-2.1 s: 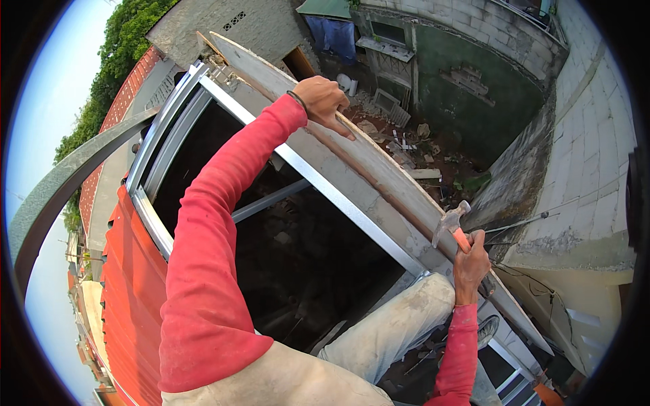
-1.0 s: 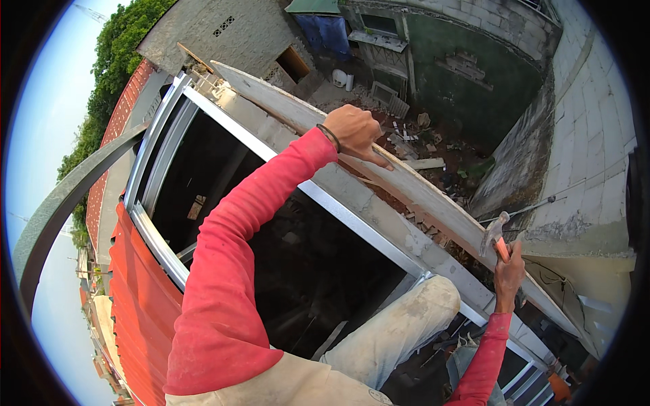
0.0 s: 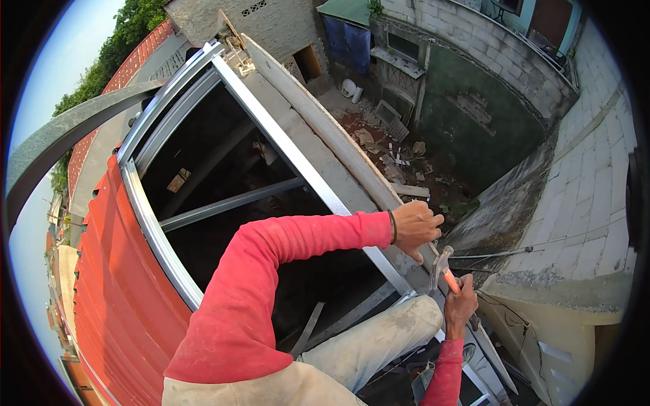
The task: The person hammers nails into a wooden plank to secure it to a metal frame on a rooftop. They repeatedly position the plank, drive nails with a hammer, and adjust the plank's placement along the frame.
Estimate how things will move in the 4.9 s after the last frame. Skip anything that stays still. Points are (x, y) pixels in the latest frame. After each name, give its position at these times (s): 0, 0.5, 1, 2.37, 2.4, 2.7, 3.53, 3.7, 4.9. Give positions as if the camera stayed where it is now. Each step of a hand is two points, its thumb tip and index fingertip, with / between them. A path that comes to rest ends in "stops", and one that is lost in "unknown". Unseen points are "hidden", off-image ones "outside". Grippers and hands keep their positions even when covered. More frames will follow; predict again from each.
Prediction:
claw hammer with orange handle: (450, 279) (448, 276) (522, 332) (493, 304) (491, 303) (473, 290) (470, 286) (470, 287) (474, 296)
long plywood plank with nails: (371, 183) (371, 181) (392, 210) (406, 190) (405, 189) (381, 170) (376, 173) (375, 174) (410, 222)
left hand: (417, 260)/(424, 234) (427, 254)/(427, 244) (424, 258)/(426, 246) (449, 250)/(449, 244) (451, 249)/(451, 242) (422, 223)/(421, 209) (411, 225)/(413, 208) stops
right hand: (457, 283)/(460, 285) (451, 278)/(457, 282) (518, 335)/(521, 338) (479, 309)/(484, 307) (479, 308)/(484, 306) (460, 293)/(468, 295) (457, 293)/(466, 293) (458, 295)/(467, 295) (465, 303)/(473, 304)

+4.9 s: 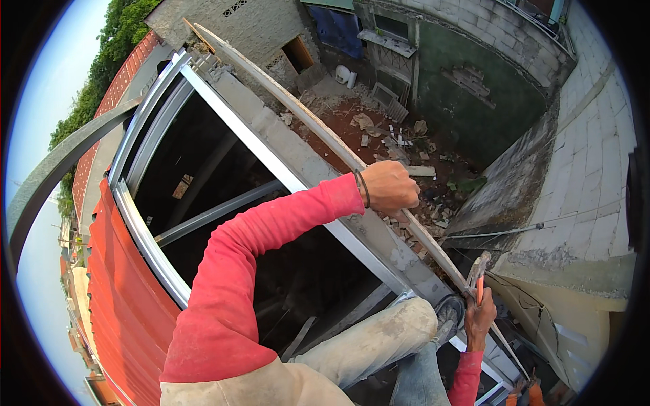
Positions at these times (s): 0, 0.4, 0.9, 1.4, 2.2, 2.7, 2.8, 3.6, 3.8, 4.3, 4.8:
claw hammer with orange handle: (479, 288) (474, 278) (465, 262) (443, 245) (453, 253) (452, 249) (454, 249) (459, 247) (459, 247) (451, 253) (447, 257)
long plywood plank with nails: (401, 213) (396, 209) (399, 214) (460, 296) (375, 200) (370, 185) (370, 185) (372, 194) (374, 195) (362, 189) (343, 169)
left hand: (401, 222)/(399, 201) (390, 217)/(384, 192) (387, 207)/(378, 185) (399, 246)/(408, 229) (415, 255)/(416, 238) (308, 131)/(298, 143) (305, 133)/(295, 145) (295, 139)/(286, 152) (294, 139)/(285, 153) (300, 138)/(293, 150) (312, 139)/(302, 138)
right hand: (470, 296)/(478, 297) (461, 290)/(469, 287) (447, 278)/(461, 272) (435, 274)/(445, 266) (436, 274)/(448, 268) (440, 275)/(453, 265) (442, 274)/(455, 266) (448, 271)/(460, 260) (447, 272)/(460, 261) (444, 276)/(454, 268) (440, 276)/(445, 271)

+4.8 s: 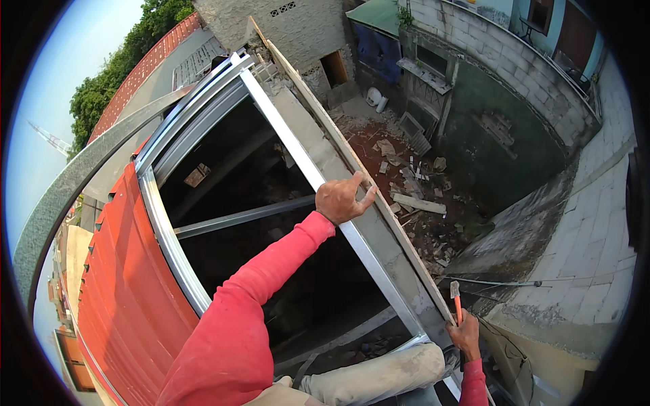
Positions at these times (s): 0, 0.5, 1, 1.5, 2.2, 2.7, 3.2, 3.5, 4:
claw hammer with orange handle: (458, 308) (463, 306) (465, 305) (468, 308) (467, 302) (465, 305) (464, 289) (452, 283) (444, 279)
long plywood plank with nails: (391, 218) (395, 216) (397, 217) (401, 223) (401, 210) (401, 220) (410, 242) (450, 312) (455, 315)
left hand: (372, 187)/(362, 184) (382, 205)/(386, 178) (389, 205)/(388, 183) (386, 195)/(384, 166) (393, 197)/(386, 173) (391, 197)/(385, 163) (379, 193)/(373, 168) (368, 181)/(365, 170) (360, 175)/(352, 171)
right hand: (450, 323)/(454, 319) (451, 323)/(457, 317) (453, 322)/(461, 320) (455, 323)/(464, 321) (451, 322)/(465, 313) (455, 323)/(460, 309) (453, 310)/(463, 303) (447, 306)/(452, 299) (443, 297)/(445, 292)

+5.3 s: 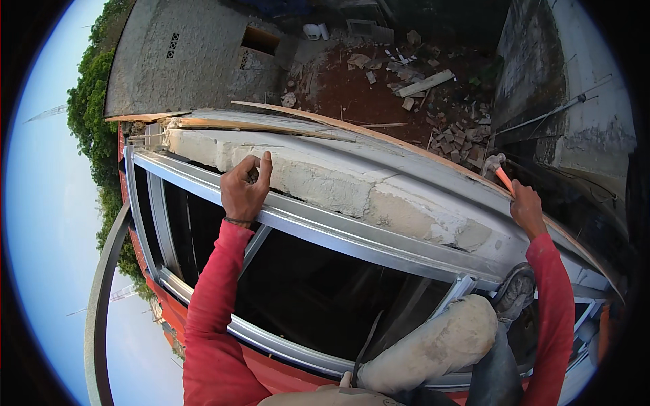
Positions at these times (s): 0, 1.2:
claw hammer with orange handle: (505, 180) (545, 189)
long plywood plank with nails: (467, 175) (524, 180)
right hand: (518, 200)/(516, 188) (552, 203)/(552, 196)

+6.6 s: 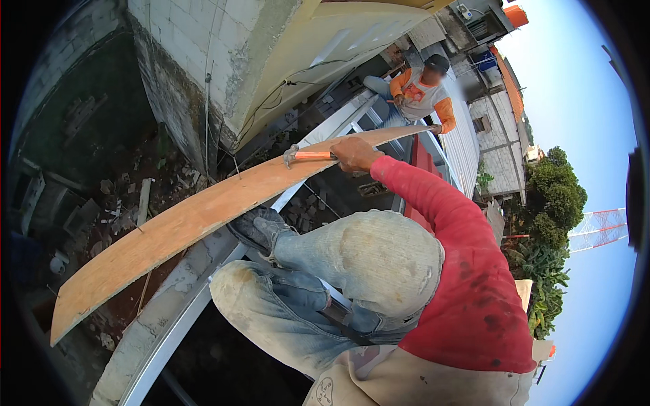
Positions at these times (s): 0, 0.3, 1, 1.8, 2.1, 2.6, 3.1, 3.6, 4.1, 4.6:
claw hammer with orange handle: (313, 156) (308, 153) (281, 115) hidden hidden hidden hidden hidden hidden hidden
long plywood plank with nails: (274, 178) (248, 182) (187, 188) (80, 267) stops
right hand: (344, 162)/(341, 156) (344, 169)/(343, 161) (301, 132)/(311, 125) unknown

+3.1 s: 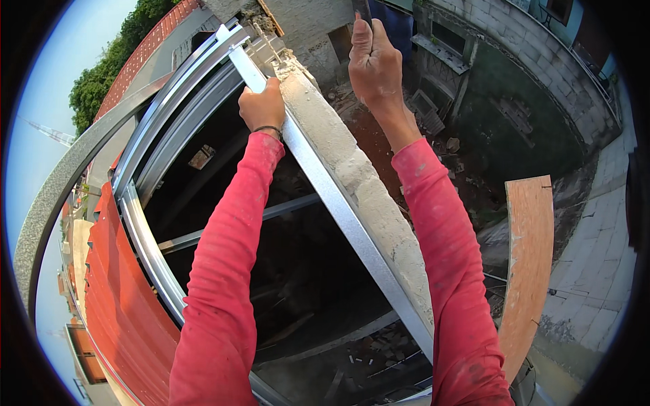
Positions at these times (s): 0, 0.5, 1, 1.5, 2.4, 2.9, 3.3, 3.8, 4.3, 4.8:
claw hammer with orange handle: (361, 6) (366, 13) (343, 35) (329, 74) (318, 33) (310, 43) (337, 57) (336, 94) (338, 4) (348, 2)
short cement-stained formwork board: hidden hidden hidden hidden hidden hidden (308, 73) (327, 83) (316, 65) (316, 65)
right hand: (344, 37)/(353, 48) (347, 42)/(360, 53) (349, 81)/(366, 87) (354, 91)/(369, 92) (333, 74)/(354, 76) (340, 79)/(354, 89) (361, 90)/(374, 110) (349, 112)/(359, 125) (339, 44)/(339, 59) (332, 44)/(344, 51)

